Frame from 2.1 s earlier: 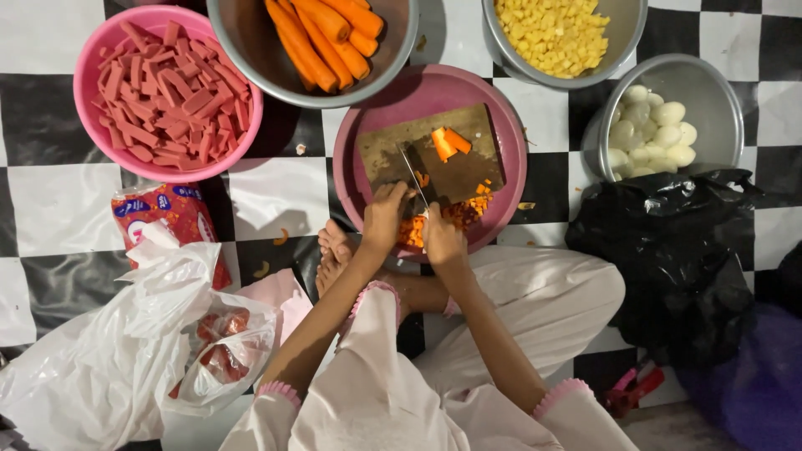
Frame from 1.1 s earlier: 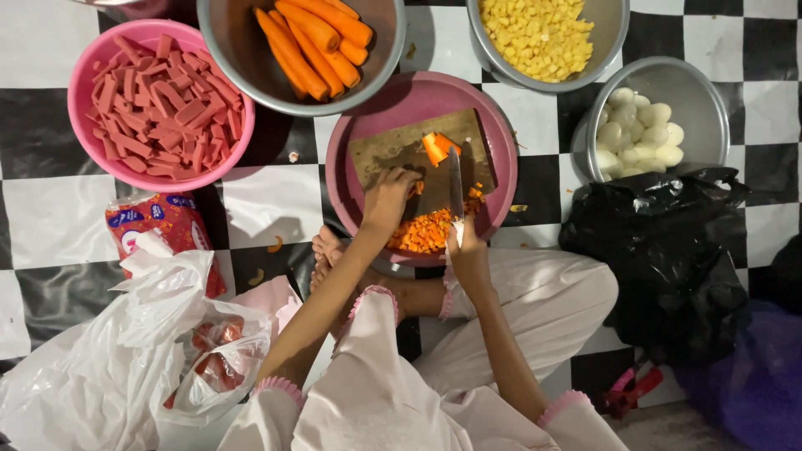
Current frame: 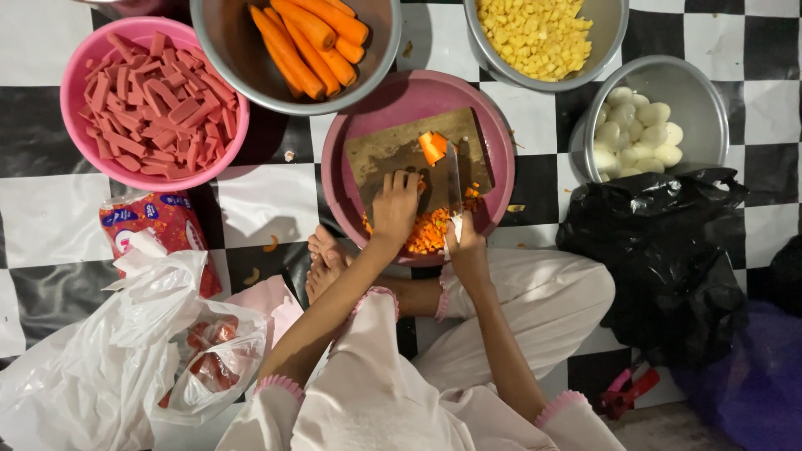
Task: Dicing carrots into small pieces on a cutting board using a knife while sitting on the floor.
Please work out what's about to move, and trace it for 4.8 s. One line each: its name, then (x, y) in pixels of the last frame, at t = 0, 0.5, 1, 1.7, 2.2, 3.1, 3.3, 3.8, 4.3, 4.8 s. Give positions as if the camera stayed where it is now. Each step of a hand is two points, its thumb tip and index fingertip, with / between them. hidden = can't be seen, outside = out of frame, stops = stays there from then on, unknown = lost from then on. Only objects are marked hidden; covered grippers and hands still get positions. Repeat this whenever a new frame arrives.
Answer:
white-handled kitchen knife: (455, 188) (436, 188) (428, 189) (509, 229) (512, 226) (431, 183) (430, 183) (431, 188) (424, 187) (422, 188)
short split carrot chunk: (430, 149) (430, 149) (430, 149) (430, 149) (435, 147) (415, 193) stops
left hand: (422, 189)/(411, 177) (414, 187)/(414, 188) (414, 186)/(413, 191) (452, 215)/(445, 181) (453, 165)/(439, 131) (418, 213)/(408, 194) (415, 209)/(409, 203) (411, 206)/(413, 202) stops
right hand: (450, 229)/(454, 223) (441, 222)/(452, 207) (435, 228)/(444, 212) (485, 258)/(494, 253) (490, 253)/(503, 246) (424, 224)/(436, 210) stops

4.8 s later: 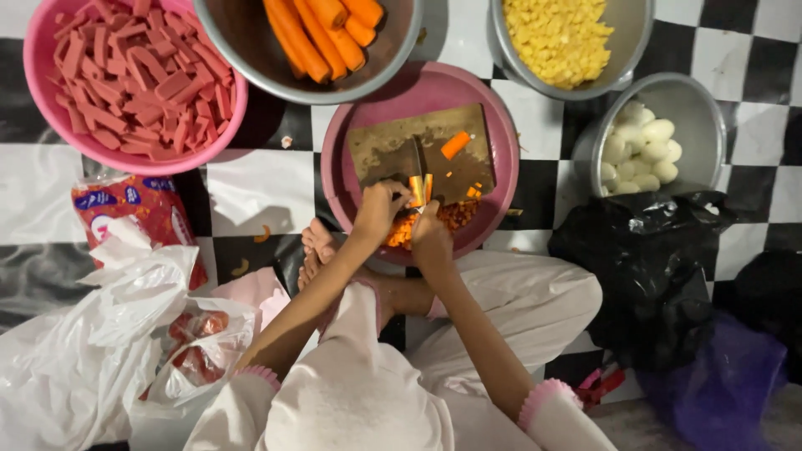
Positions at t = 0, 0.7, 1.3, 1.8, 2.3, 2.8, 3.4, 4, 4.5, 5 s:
white-handled kitchen knife: (421, 179) (416, 177) (414, 178) (446, 179) (454, 188) (425, 174) (423, 172) stops
right hand: (419, 220)/(434, 208) (415, 220)/(429, 200) (412, 220)/(421, 217) (443, 217)/(446, 209) (452, 230)/(455, 224) (430, 217)/(442, 204) (435, 213)/(443, 193) (432, 209)/(438, 193) (425, 213)/(434, 202) (427, 209)/(437, 199)

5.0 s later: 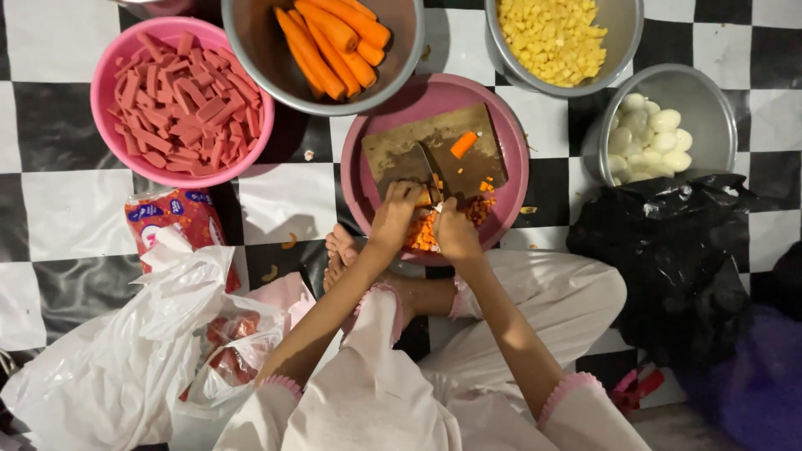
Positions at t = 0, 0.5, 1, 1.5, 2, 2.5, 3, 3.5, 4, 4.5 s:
white-handled kitchen knife: (432, 177) (425, 175) (421, 175) (416, 167) (458, 188) (496, 215) (488, 202) (481, 191) (470, 190) (462, 173)
small orange carrot chunk: (464, 144) (464, 144) (464, 144) (464, 144) (464, 144) (464, 144) (444, 177) (428, 205) (440, 202) (453, 198)
pile of diced carrot: (425, 231) (425, 231) (425, 231) (425, 231) (425, 231) (415, 255) (439, 222) stops
left hand: (424, 213)/(421, 192) (414, 206)/(413, 200) (414, 203)/(412, 198) (409, 196)/(411, 193) (419, 197)/(413, 169) (452, 226)/(457, 213) (438, 169)/(446, 139) (430, 202)/(422, 195) (437, 201)/(440, 199) (441, 199)/(449, 201)
right hand: (441, 217)/(451, 208) (435, 219)/(444, 209) (429, 216)/(439, 206) (422, 210)/(432, 205) (455, 227)/(453, 221) (461, 241)/(465, 228) unknown

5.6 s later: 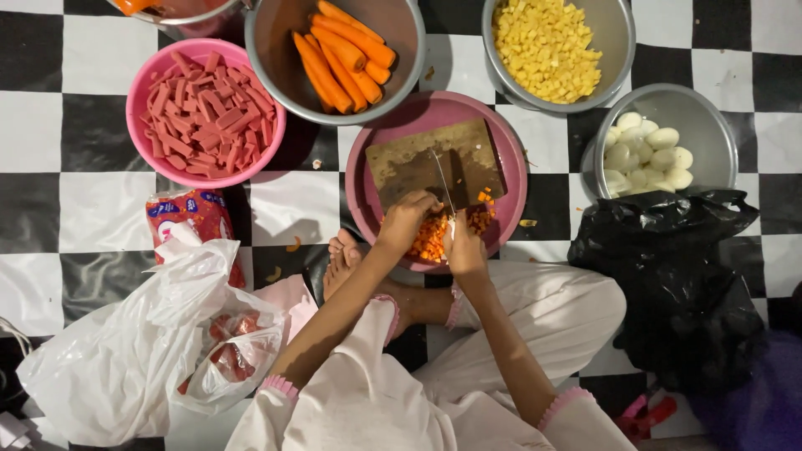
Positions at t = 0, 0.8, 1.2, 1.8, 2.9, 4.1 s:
white-handled kitchen knife: (445, 189) (439, 203) (444, 189) (435, 211) (533, 223) (456, 193)
small orange carrot chunk: (437, 208) (443, 199) (444, 196) (439, 198) (446, 189) (442, 191)
left hand: (429, 202)/(434, 207) (431, 203)/(437, 203) (432, 204)/(435, 205) (429, 201)/(433, 202) (470, 224)/(471, 219) (435, 203)/(437, 186)
right hand: (448, 229)/(460, 212) (443, 240)/(452, 228) (446, 229)/(457, 215) (444, 245)/(451, 231) (508, 250)/(513, 251) (458, 231)/(468, 221)

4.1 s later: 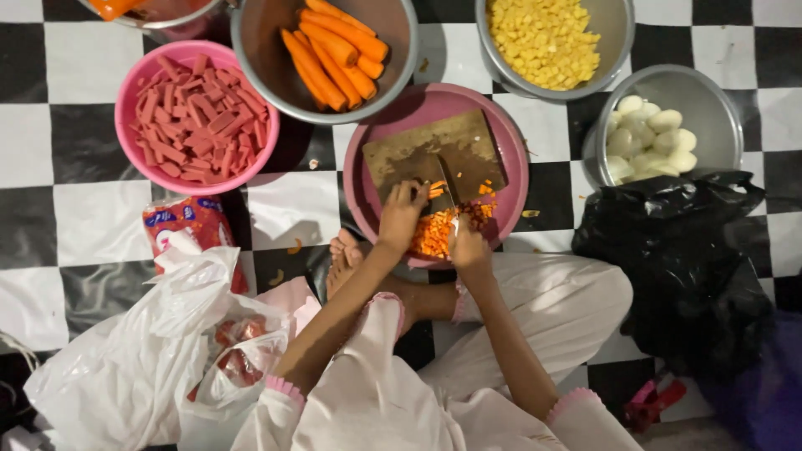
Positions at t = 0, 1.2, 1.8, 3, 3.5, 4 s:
white-handled kitchen knife: (449, 192) (431, 193) (440, 196) (419, 179) stops
small orange carrot chunk: (434, 190) (411, 201) (421, 199) (416, 201) stops
left hand: (428, 202)/(429, 186) (403, 206)/(404, 203) (407, 203)/(410, 199) (399, 206)/(411, 198) (396, 208)/(410, 203) (402, 211)/(411, 200)
right hand: (452, 230)/(462, 219) (432, 232)/(439, 221) (439, 233)/(447, 220) (428, 219)/(437, 207) (426, 222)/(438, 213) (425, 220)/(435, 214)

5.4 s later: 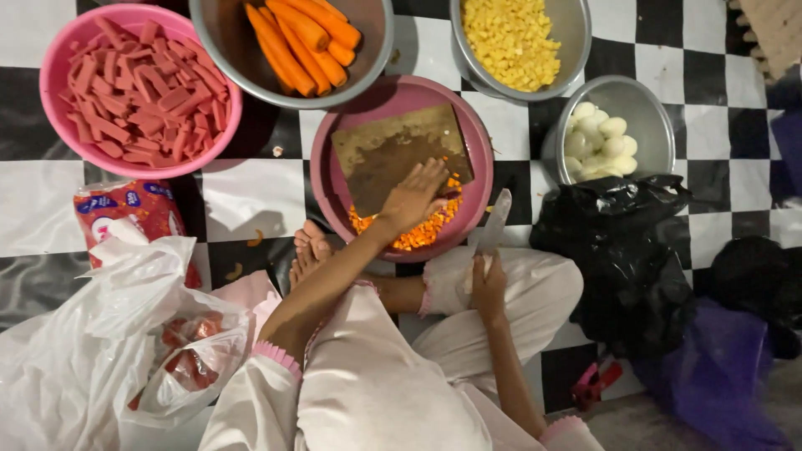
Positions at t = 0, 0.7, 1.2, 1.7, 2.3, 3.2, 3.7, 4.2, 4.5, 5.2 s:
white-handled kitchen knife: (494, 228) (487, 220) (480, 219) (480, 221) (452, 191) (414, 184) (404, 187) (397, 168) (395, 178) (391, 183)
pile of diced carrot: (420, 228) (383, 219) (405, 224) stops
thick peeled carrot: (298, 25) (298, 25) (298, 25) (304, 29) (411, 188) (412, 201) (412, 201) (392, 200) (385, 196) (385, 199)
left hand: (447, 203)/(445, 171) (451, 216)/(457, 189) (346, 49)/(354, 32) (322, 41)/(320, 20) (395, 205)/(384, 181) (448, 174)/(443, 143) (433, 176)/(432, 136) (397, 208)/(392, 185) (393, 202)/(379, 189) (388, 202)/(376, 198)
right hand: (476, 257)/(486, 249) (470, 250)/(486, 242) (462, 252)/(467, 246) (463, 252)/(474, 244) (441, 234)/(441, 227) (418, 218)/(422, 209) (403, 224)/(412, 212) (402, 208)/(412, 192) (407, 219)/(413, 202) (415, 230)/(412, 223)

